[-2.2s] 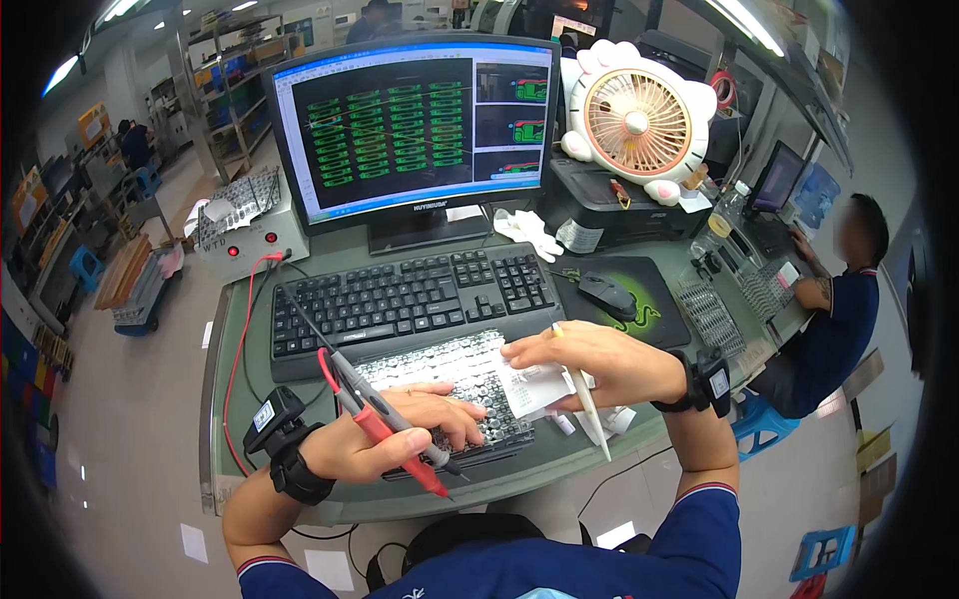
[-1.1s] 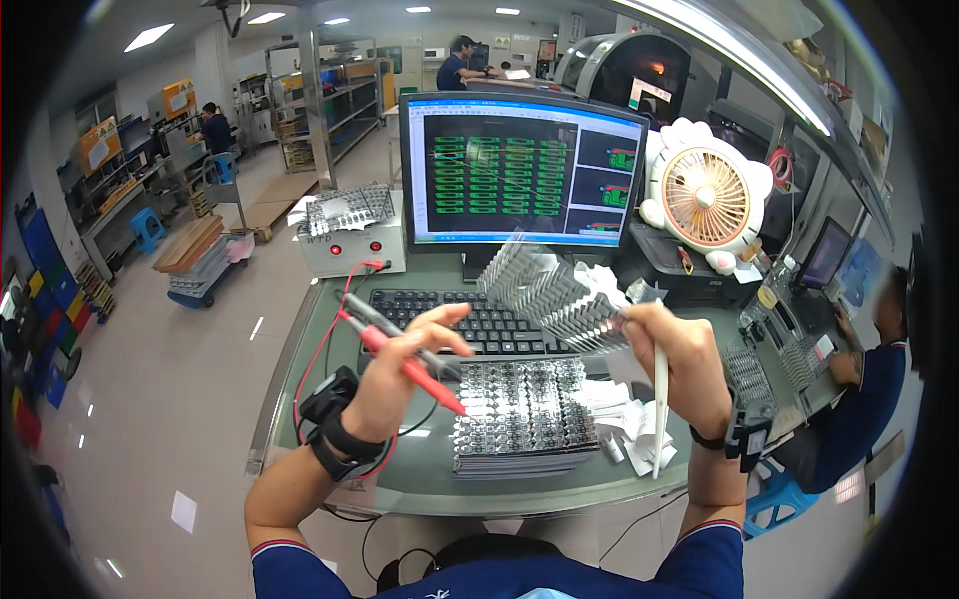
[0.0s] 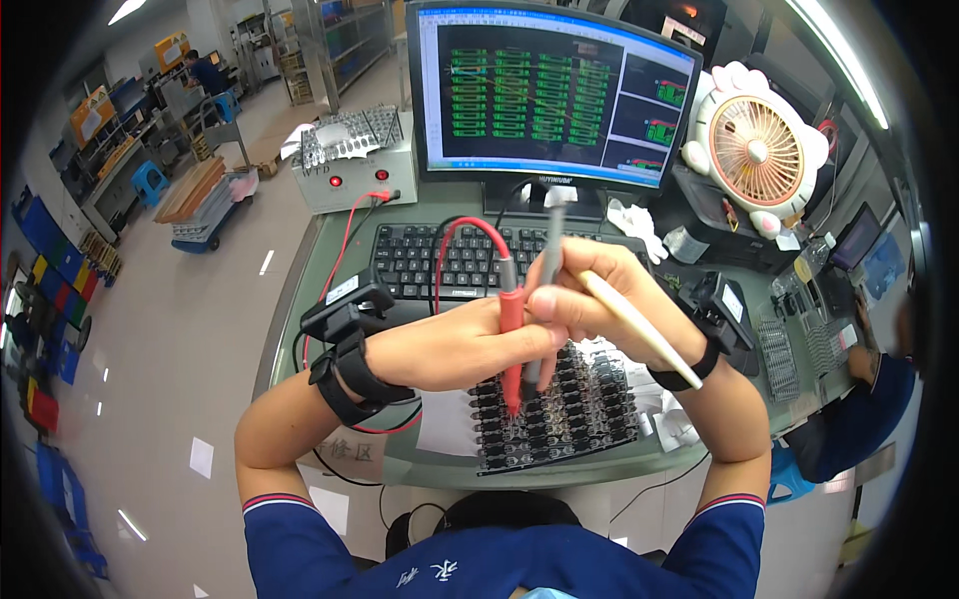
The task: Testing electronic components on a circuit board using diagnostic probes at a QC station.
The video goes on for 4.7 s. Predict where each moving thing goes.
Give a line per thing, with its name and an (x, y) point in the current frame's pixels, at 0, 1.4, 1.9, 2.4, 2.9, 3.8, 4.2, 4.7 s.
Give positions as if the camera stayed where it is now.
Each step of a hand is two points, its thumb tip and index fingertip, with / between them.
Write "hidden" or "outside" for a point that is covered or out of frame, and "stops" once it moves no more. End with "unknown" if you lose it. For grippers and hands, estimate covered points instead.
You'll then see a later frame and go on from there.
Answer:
red test probe: (511, 341) (408, 328) (396, 327) stops
gray test probe: (547, 288) (581, 333) (581, 344) (577, 368) (579, 371) (573, 369) (574, 369) (580, 348)
white-handled craft knife: (638, 325) (624, 366) (617, 379) (611, 394) (608, 395) (599, 392) (600, 393) (615, 371)
left hand: (556, 336)/(544, 373) (447, 351)/(430, 330) (434, 363)/(418, 325) (444, 364)/(429, 334) (444, 364)/(433, 335) (445, 367)/(431, 337) (444, 367)/(429, 337) (443, 362)/(436, 329)
right hand: (540, 298)/(531, 292) (542, 354)/(544, 352) (539, 372)/(545, 356) (546, 396)/(546, 369) (545, 401)/(542, 372) (538, 398)/(539, 368) (539, 398)/(539, 368) (545, 373)/(552, 353)

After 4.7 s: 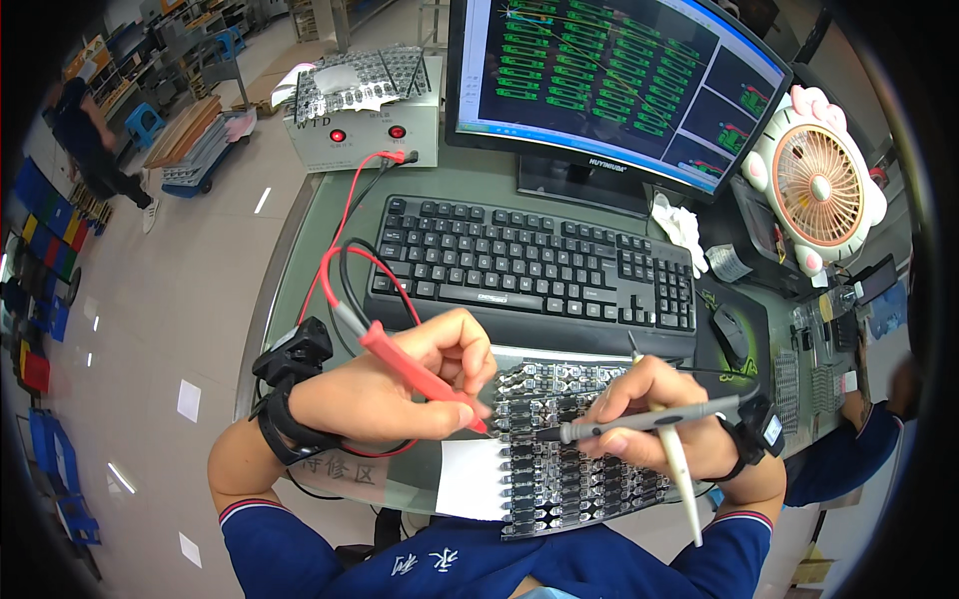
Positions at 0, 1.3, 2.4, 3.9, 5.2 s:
red test probe: (420, 377) (459, 359) hidden (403, 290) (464, 347)
gray test probe: (641, 421) (487, 318) hidden (407, 237) (685, 372)
white-handled craft knife: (674, 457) (627, 444) (628, 441) (718, 331) (712, 396)
left hand: (476, 421)/(468, 374) (505, 395)/(490, 392) unknown
right hand: (598, 447)/(606, 416) (551, 456)/(554, 430) (554, 453)/(550, 432) (669, 294)/(659, 291) (648, 399)/(652, 382)

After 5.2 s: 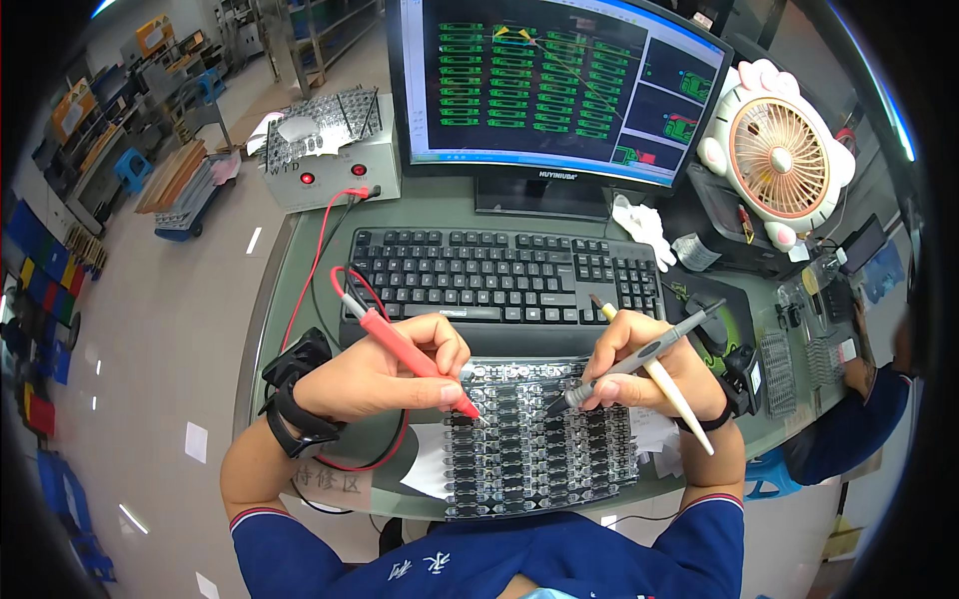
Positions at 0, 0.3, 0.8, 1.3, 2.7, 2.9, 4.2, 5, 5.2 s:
red test probe: (412, 356) (406, 350) (405, 356) (410, 360) (408, 363) (405, 359) (406, 372) (370, 356) (366, 319)
gray test probe: (632, 361) (627, 353) (624, 361) (624, 361) (628, 368) (627, 369) hidden (677, 298) (602, 283)
white-handled craft knife: (664, 382) (655, 380) (645, 390) (646, 391) (647, 402) (645, 396) hidden (711, 345) (652, 333)
left hand: (464, 398)/(440, 372) (458, 387)/(437, 362) (456, 385)/(435, 360) (460, 387)/(438, 364) (461, 390)/(439, 366) (456, 390)/(435, 363) (455, 397)/(433, 369) (422, 381)/(411, 349) (433, 351)/(443, 296)

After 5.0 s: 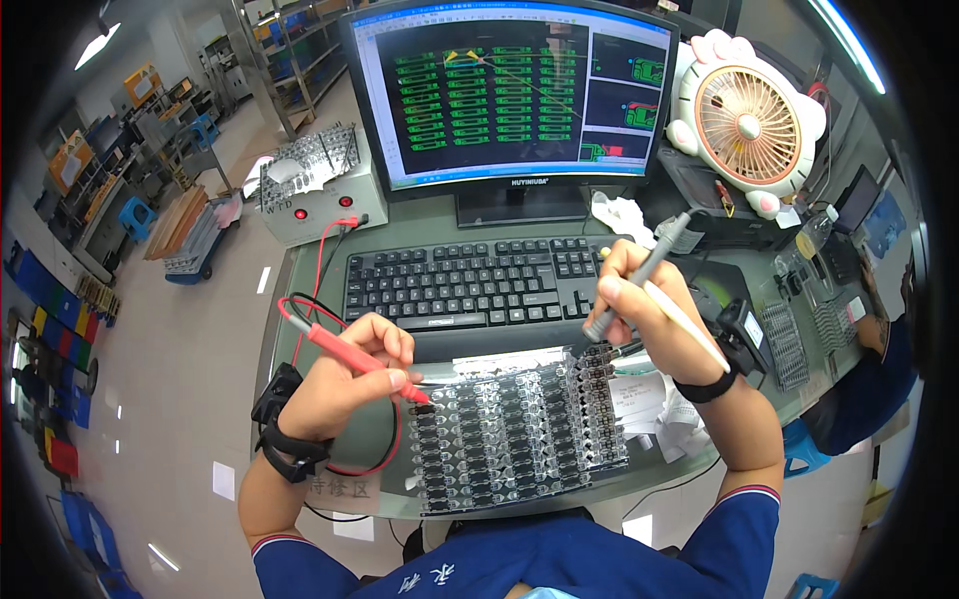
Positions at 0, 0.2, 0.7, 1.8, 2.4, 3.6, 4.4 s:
red test probe: (361, 361) (352, 328) (361, 339) (408, 361) (431, 378) (431, 419) (433, 421)
gray test probe: (640, 277) (558, 273) (361, 290) (414, 301) (445, 317) (468, 373) (471, 376)
white-handled craft knife: (682, 319) (615, 313) (599, 451) (731, 338) (674, 397) (625, 423) (618, 433)
black and silver flexible circuit panel: (517, 431) (517, 431) (504, 441) (529, 396) (534, 425) stops
white printed paper slip: hidden hidden hidden (611, 350) (629, 416) hidden hidden
left hand: (408, 380)/(398, 353) (411, 350)/(419, 303) (383, 320)/(387, 349) (445, 349)/(471, 387) (472, 374)/(487, 406) (467, 444)/(472, 464) (466, 447)/(476, 464)
right hand: (594, 287)/(604, 294) (521, 289)/(537, 289) (556, 490)/(539, 421) (687, 284)/(662, 264) (621, 434)/(614, 407) (558, 423)/(570, 404) (559, 428)/(569, 409)

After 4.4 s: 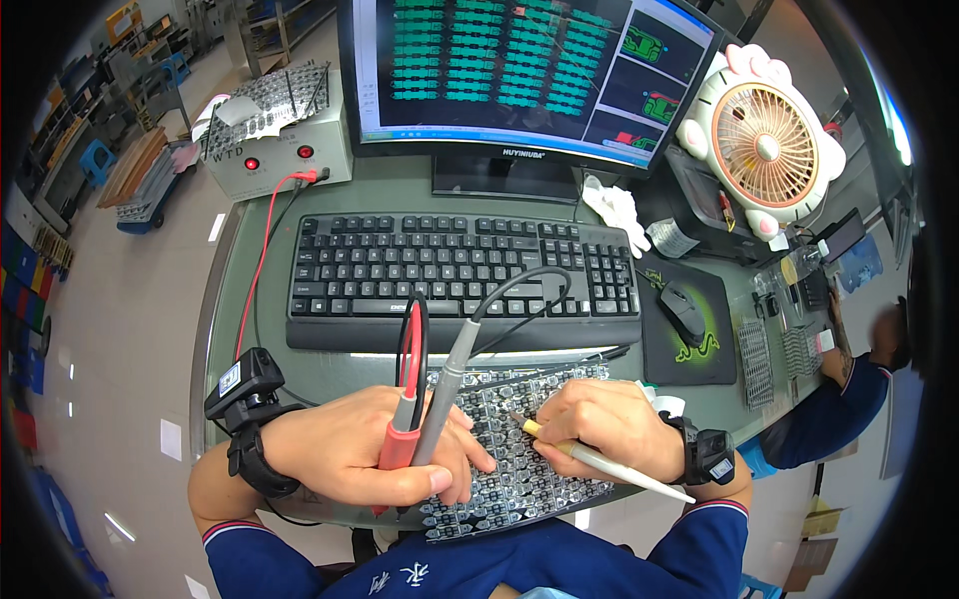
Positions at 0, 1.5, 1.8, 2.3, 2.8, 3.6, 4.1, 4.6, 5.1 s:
red test probe: (397, 446) hidden (389, 447) (368, 432) (315, 338) (392, 468) (444, 484) (444, 480) (440, 491)
gray test probe: (445, 392) hidden (435, 393) (390, 358) (308, 285) (425, 395) (490, 430) (489, 427) (481, 437)
white-handled craft knife: (607, 463) (609, 462) (630, 446) (619, 344) (684, 347) (654, 457) (641, 447) (639, 440) (675, 432)
white printed paper slip: hidden hidden hidden (617, 433) (617, 433) (612, 444) (611, 448) (605, 442) (648, 412)
right hand: (539, 449)/(555, 433) (544, 441)/(553, 429) (562, 438)/(570, 420) (597, 316)/(596, 311) (658, 305)/(648, 305) (616, 487)/(604, 439) (621, 454)/(601, 431) (610, 436)/(605, 432) (659, 416)/(669, 404)

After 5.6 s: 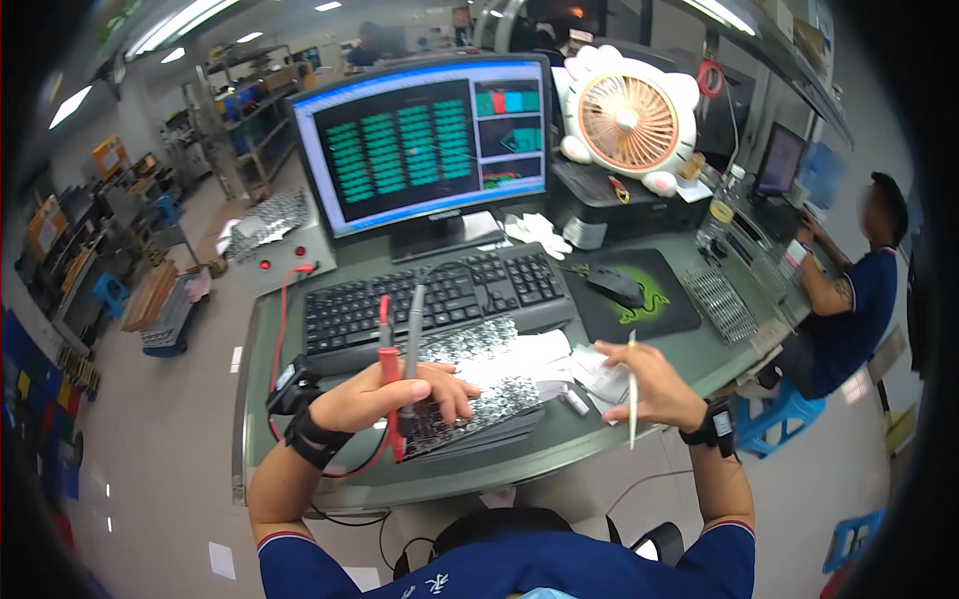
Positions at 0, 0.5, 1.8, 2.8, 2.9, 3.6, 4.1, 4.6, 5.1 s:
red test probe: (393, 394) (375, 381) (390, 336) (384, 336) (384, 332) (399, 352) stops
gray test probe: (411, 356) (393, 337) (468, 274) (560, 349) (562, 347) (556, 357) (552, 354) (438, 290) (418, 297)
white-handled craft knife: (632, 392) (540, 408) (523, 294) (593, 346) (595, 346) (591, 353) (586, 353) (551, 303) (570, 395)
left hand: (425, 384)/(453, 420) (402, 363)/(429, 410) (424, 315)/(430, 351) (416, 313)/(426, 360) (415, 310)/(425, 359) (434, 365)/(416, 351) (433, 363)/(420, 349) (438, 356)/(462, 327) (432, 362)/(437, 349)
right hand: (604, 422)/(606, 362) (514, 432)/(508, 391) (446, 275)/(464, 278) (540, 361)/(556, 342) (540, 361)/(557, 342) (546, 376)/(560, 348) (540, 371)/(554, 349) (480, 294)/(477, 298) (521, 411)/(505, 390)

